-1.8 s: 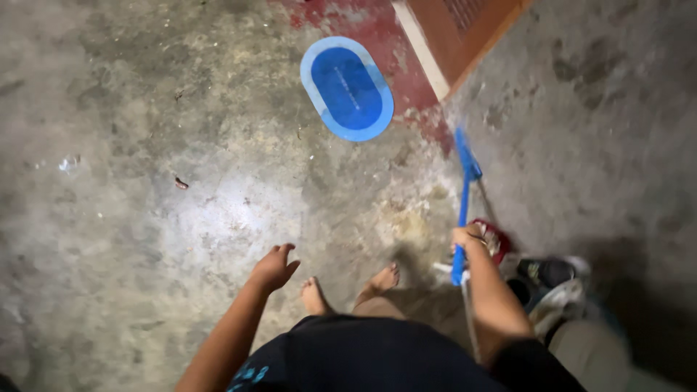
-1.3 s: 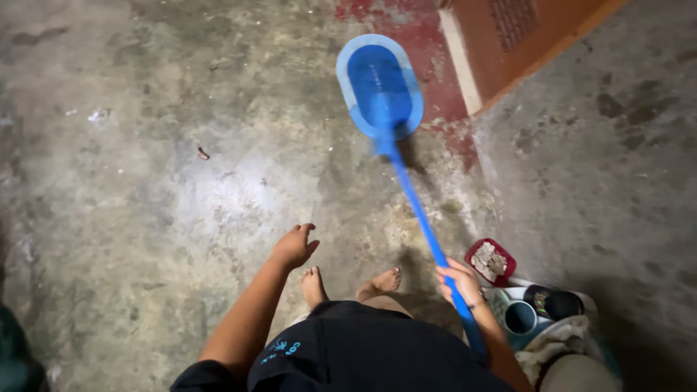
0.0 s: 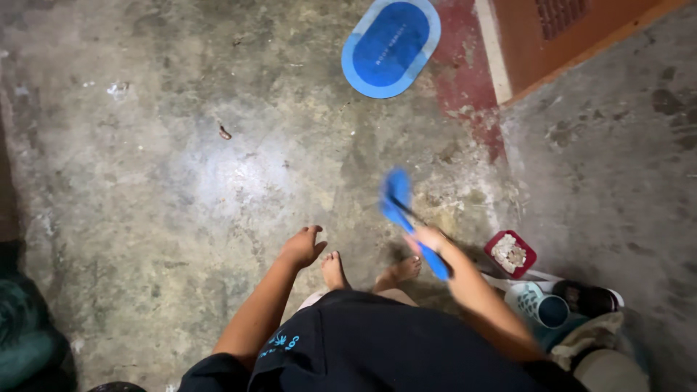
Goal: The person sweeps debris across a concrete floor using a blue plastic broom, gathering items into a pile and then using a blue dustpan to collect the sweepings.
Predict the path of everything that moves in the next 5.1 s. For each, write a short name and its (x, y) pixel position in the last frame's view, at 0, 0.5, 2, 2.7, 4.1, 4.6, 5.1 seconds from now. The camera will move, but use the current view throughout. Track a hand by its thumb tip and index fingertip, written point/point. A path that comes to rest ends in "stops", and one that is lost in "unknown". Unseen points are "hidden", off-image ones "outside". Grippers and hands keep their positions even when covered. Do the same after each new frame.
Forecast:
blue plastic broom: (405, 221) (431, 213) (367, 101) (515, 127) (471, 46) (489, 60) (486, 28)
left hand: (324, 244)/(318, 230) (300, 241)/(295, 228) (321, 148)/(310, 139) (382, 75)/(374, 65) (347, 53)/(339, 47) (341, 55)/(334, 48) (328, 36)/(319, 30)
right hand: (404, 233)/(411, 241) (460, 280)/(457, 274) (391, 125)/(391, 130) (512, 129)/(513, 138) (483, 89)/(483, 95) (500, 101)/(496, 107) (496, 62)/(496, 67)

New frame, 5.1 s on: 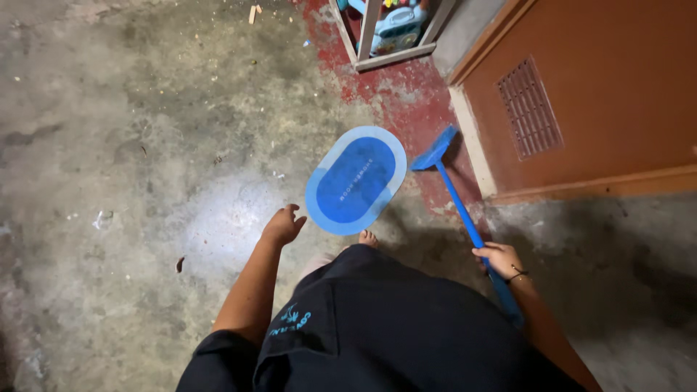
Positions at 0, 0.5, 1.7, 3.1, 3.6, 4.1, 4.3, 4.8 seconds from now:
blue plastic broom: (461, 210) (448, 200) (421, 226) (399, 165) (490, 276) (441, 181) (442, 183) (457, 158)
blue oval floor mat: (356, 180) (356, 180) (356, 180) (268, 171) (245, 137) (263, 161) (255, 178) (258, 194)
left hand: (305, 221)/(296, 209) (309, 204)/(303, 193) (290, 190)/(288, 178) (277, 156)/(281, 160) (254, 132)/(251, 120) (245, 176)/(239, 161) (257, 181)/(250, 168) (254, 208)/(248, 194)
right hand: (473, 250)/(474, 250) (454, 245)/(454, 245) (416, 271)/(416, 275) (403, 230)/(402, 226) (467, 271)/(469, 269) (419, 199)/(422, 199) (455, 210)/(459, 212) (460, 181)/(461, 185)

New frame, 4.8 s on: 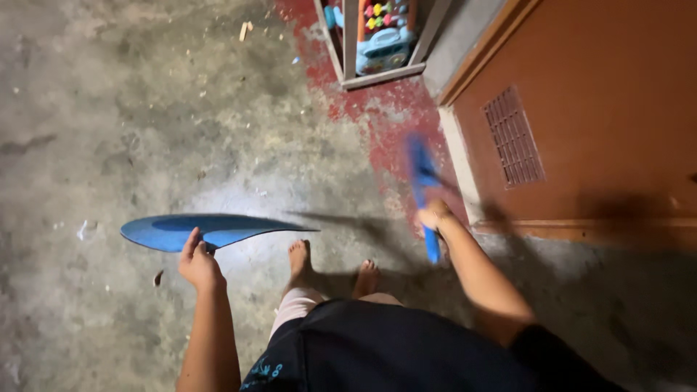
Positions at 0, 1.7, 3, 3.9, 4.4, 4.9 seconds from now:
blue plastic broom: (423, 196) (325, 207) (267, 76) (325, 263) (264, 153) (275, 275)
blue oval floor mat: (209, 230) (146, 290) (155, 233) outside outside outside
left hand: (203, 244)/(197, 230) (148, 312)/(138, 303) (162, 261)/(151, 252) outside outside outside
right hand: (424, 221)/(426, 225) (336, 200)/(339, 201) (284, 75)/(287, 75) (340, 236)/(340, 239) (300, 151)/(302, 151) (289, 249)/(292, 246)

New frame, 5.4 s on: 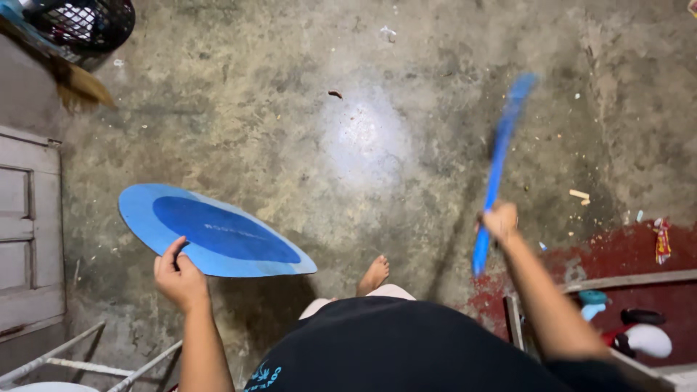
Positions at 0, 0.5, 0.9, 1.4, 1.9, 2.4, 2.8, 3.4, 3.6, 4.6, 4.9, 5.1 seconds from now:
blue plastic broom: (497, 171) (327, 184) (487, 114) (243, 140) (407, 85) (321, 144) (427, 172) (421, 169) (361, 237) outside outside outside
blue oval floor mat: (213, 231) (212, 176) (159, 116) (98, 81) (109, 116) (134, 106) (160, 86) (216, 80) (248, 71) outside outside outside
left hand: (181, 256)/(183, 239) (176, 197)/(178, 180) (145, 155)/(149, 140) (119, 134)/(123, 120) (107, 167)/(110, 153) (137, 142)/(137, 128) (146, 138)/(148, 123) (231, 107)/(232, 91) (267, 99)/(271, 85) outside/(461, 383) outside outside
right hand: (479, 212)/(479, 216) (352, 199)/(352, 204) (460, 143)/(461, 149) (291, 169)/(289, 165) (409, 109)/(407, 115) (379, 197)/(377, 186) (468, 188)/(461, 196) (409, 234)/(424, 221) (339, 304)/(355, 288) outside outside outside

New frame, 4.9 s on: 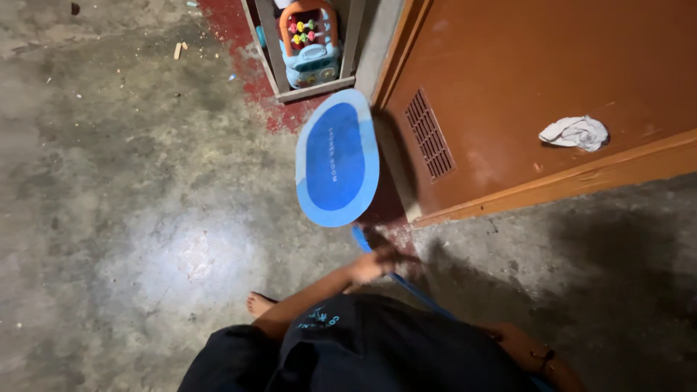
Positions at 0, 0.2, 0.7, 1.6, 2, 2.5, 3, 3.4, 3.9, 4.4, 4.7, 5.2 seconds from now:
blue plastic broom: (408, 286) (410, 288) (420, 233) (420, 227) (318, 255) outside outside outside outside outside outside outside
left hand: (393, 265)/(392, 250) (381, 262)/(379, 251) (309, 226)/(305, 219) (316, 231)/(310, 223) (258, 287)/(249, 282) outside outside outside outside outside outside outside
right hand: (479, 339)/(472, 330) (479, 334)/(469, 323) (471, 281)/(464, 264) (460, 281)/(461, 258) (398, 279)/(382, 266) (260, 370)/(244, 373) outside outside outside outside outside outside

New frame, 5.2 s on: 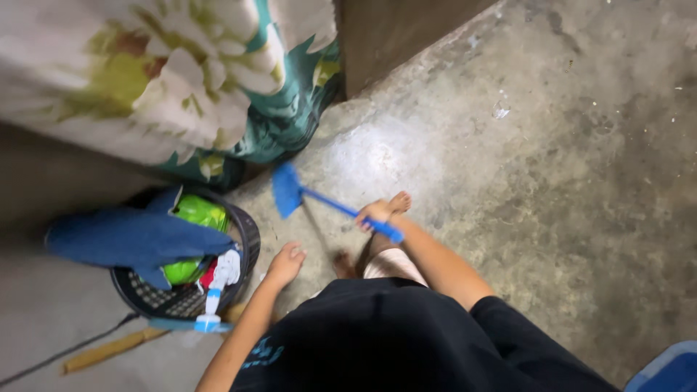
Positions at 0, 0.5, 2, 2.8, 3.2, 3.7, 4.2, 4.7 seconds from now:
blue plastic broom: (332, 204) (524, 77) (575, 202) (601, 151) (644, 217) outside (656, 11) (530, 14)
small white scrap: (501, 112) hidden (448, 97) (431, 88) (468, 94) (455, 82) (439, 130) (396, 142)
left hand: (306, 252)/(300, 244) (337, 174)/(327, 168) (531, 20)/(528, 24) (519, 14)/(516, 19) (575, 16)/(567, 21) outside (534, 52)/(519, 46) (492, 54)/(475, 56)
right hand: (354, 216)/(352, 223) (504, 112)/(504, 117) (626, 255)/(627, 281) (610, 191)/(607, 211) (681, 235)/(678, 251) outside outside (563, 16)/(565, 17)

